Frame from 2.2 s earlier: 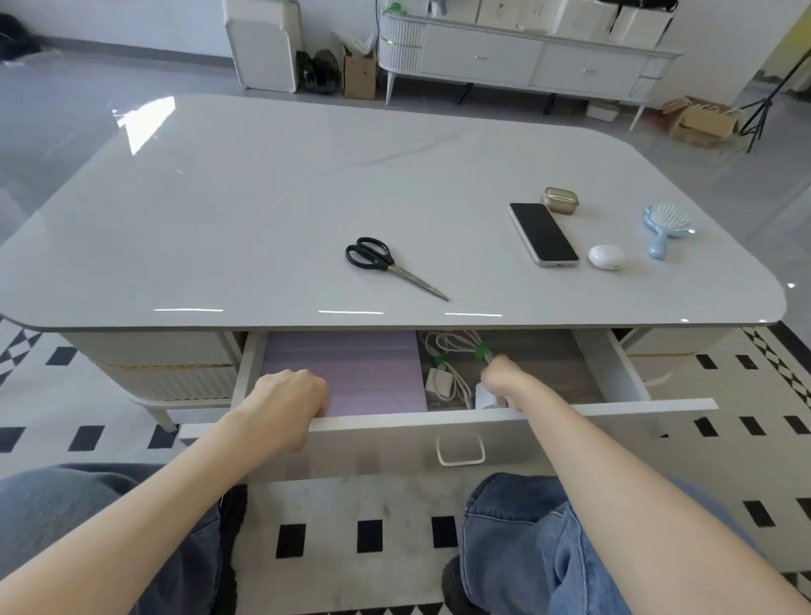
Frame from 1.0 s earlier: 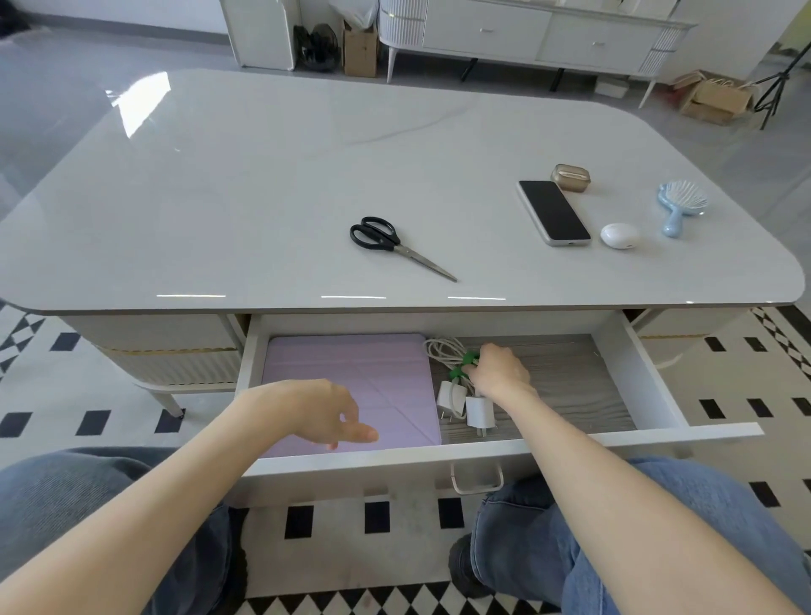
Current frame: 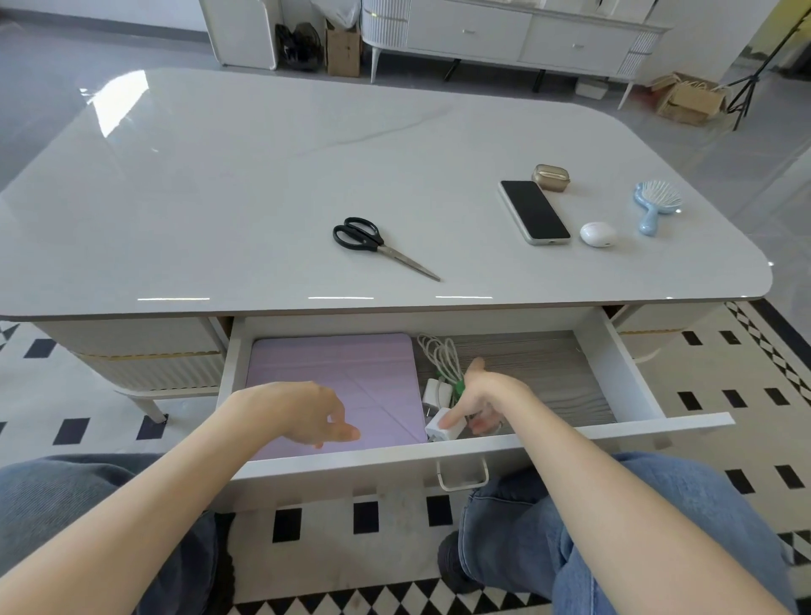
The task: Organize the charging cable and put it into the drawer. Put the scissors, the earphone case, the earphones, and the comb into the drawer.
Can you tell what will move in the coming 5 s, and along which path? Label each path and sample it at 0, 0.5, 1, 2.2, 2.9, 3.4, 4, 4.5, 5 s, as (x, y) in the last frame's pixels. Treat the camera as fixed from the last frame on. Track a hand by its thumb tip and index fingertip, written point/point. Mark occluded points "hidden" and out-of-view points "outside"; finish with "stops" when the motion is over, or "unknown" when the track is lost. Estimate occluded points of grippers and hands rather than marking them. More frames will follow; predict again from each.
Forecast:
black-handled scissors: (379, 246) (379, 246) (379, 246) (378, 247) (397, 337) (505, 359) (510, 363) (554, 371) (554, 354)
left hand: (361, 428)/(342, 431) (361, 428)/(342, 431) (360, 422)/(345, 417) (301, 282)/(306, 271) (308, 321)/(316, 322) (340, 349)/(347, 350) (352, 344)/(358, 343) (401, 357)/(408, 353) (408, 363)/(419, 358)
right hand: (440, 421)/(479, 361) (453, 431)/(447, 402) (457, 369)/(466, 346) (398, 257)/(412, 255) (424, 346)/(412, 340) (523, 378)/(516, 388) (528, 383)/(505, 377) (570, 390)/(566, 397) (541, 377)/(533, 347)

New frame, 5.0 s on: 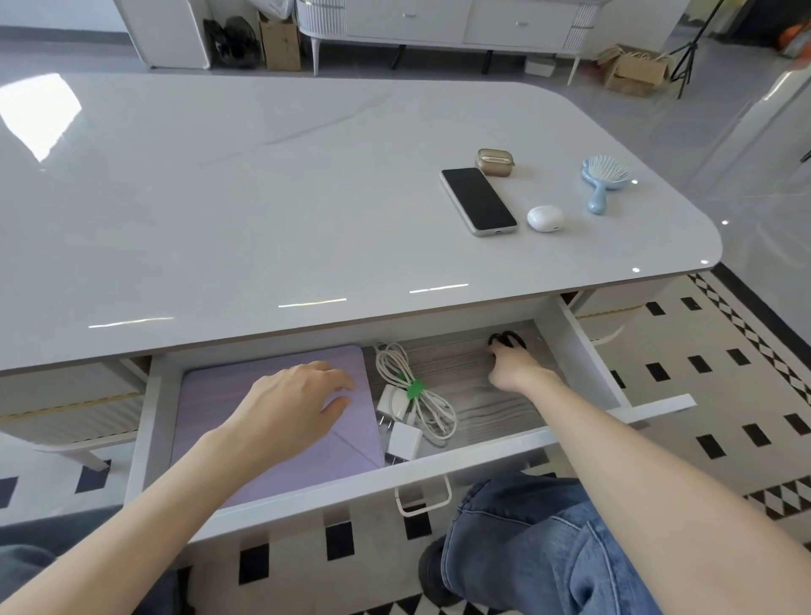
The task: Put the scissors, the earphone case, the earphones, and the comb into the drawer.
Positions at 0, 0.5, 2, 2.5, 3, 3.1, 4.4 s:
black-handled scissors: (513, 349) (535, 353) (536, 343) stops
gold earphone case with red label: (494, 162) (494, 162) (481, 154) (485, 160) (446, 125) (434, 132) (429, 212)
white oval earbud case: (545, 218) (545, 218) (545, 218) (545, 218) (545, 218) (543, 219) (526, 225)
left hand: (346, 385)/(361, 377) (342, 384)/(357, 377) (400, 211)/(410, 190) (397, 201)/(408, 171) (407, 173)/(397, 168) (400, 166)/(405, 187) (415, 211)/(414, 230)
right hand: (502, 374)/(493, 343) (510, 378)/(535, 357) (498, 166)/(476, 147) (497, 170)/(494, 155) (453, 124)/(442, 118) (448, 143)/(437, 123) (551, 241)/(536, 217)

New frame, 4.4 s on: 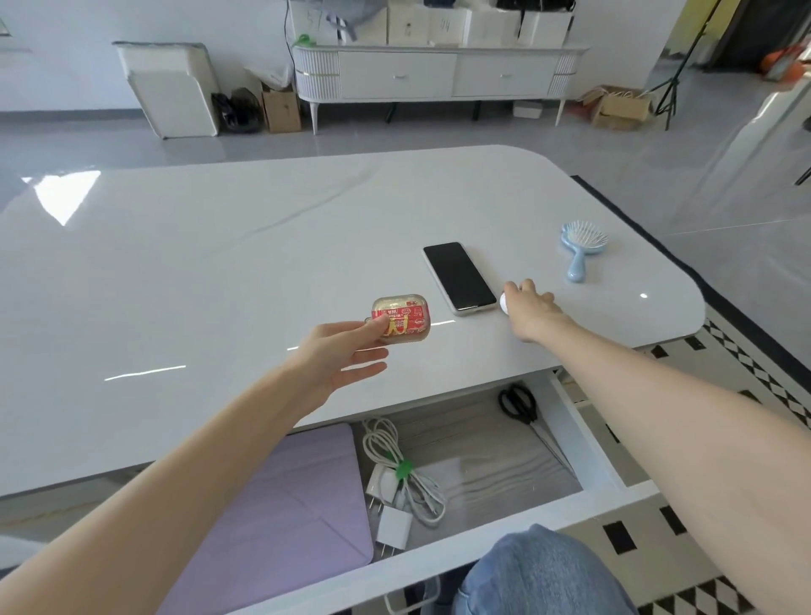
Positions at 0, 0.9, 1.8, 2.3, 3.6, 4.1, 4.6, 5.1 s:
gold earphone case with red label: (400, 318) (342, 491) (348, 475) (342, 476) (431, 415) stops
white oval earbud case: (506, 302) (462, 472) (442, 461) (453, 465) (453, 465) (451, 463) (439, 443) (438, 443)
left hand: (386, 318)/(389, 330) (328, 491)/(334, 491) (335, 473)/(327, 468) (329, 478)/(324, 472) (339, 471)/(353, 466) (342, 485)/(357, 480) stops
right hand: (530, 319)/(515, 293) (445, 483)/(457, 465) (447, 484)/(441, 450) (380, 450)/(381, 460) (433, 407)/(437, 408) (447, 444)/(467, 437) (442, 462)/(455, 446) (457, 454)/(459, 440)

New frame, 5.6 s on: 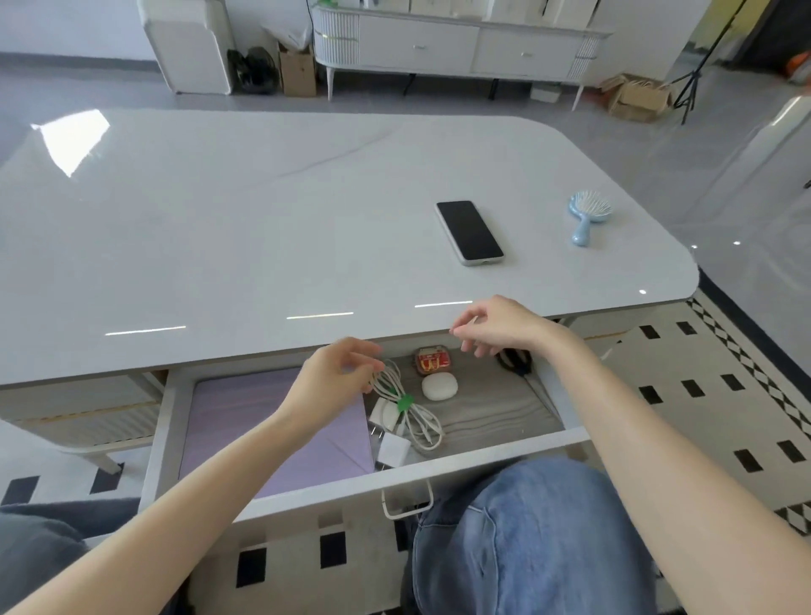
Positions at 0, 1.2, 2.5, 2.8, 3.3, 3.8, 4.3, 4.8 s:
light blue hairbrush: (587, 212) (582, 217) (450, 374) (456, 394) (479, 377) (464, 370) (435, 404) (435, 404)
left hand: (369, 366)/(384, 352) (443, 261)/(453, 245) (351, 377)/(373, 362) (340, 415)/(362, 397) (351, 419)/(368, 410) (351, 416)/(367, 404) (325, 430)/(329, 417) (271, 526)/(275, 476)
right hand: (455, 328)/(452, 331) (546, 256)/(557, 256) (460, 350)/(490, 385) (474, 378)/(497, 380) (489, 393)/(497, 390) (476, 406)/(478, 408) (402, 405)/(412, 412) (388, 490)/(374, 468)

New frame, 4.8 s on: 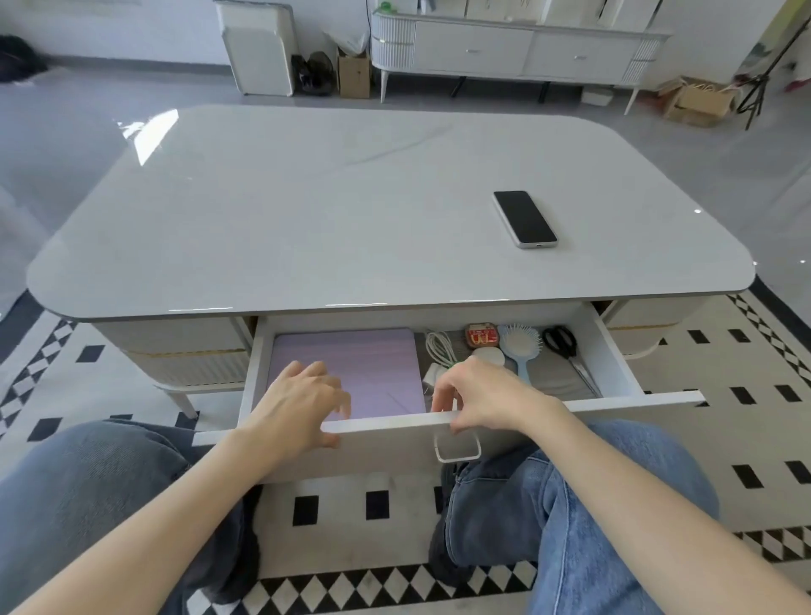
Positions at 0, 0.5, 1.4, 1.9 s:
white table drawer: (445, 425) (434, 373) (419, 337) (417, 334)
left hand: (349, 448)/(351, 410) (333, 389)/(332, 291) (322, 322)/(345, 293) (320, 324)/(341, 297)
right hand: (448, 430)/(436, 411) (440, 362)/(429, 290) (436, 336)/(430, 308) (441, 326)/(429, 296)

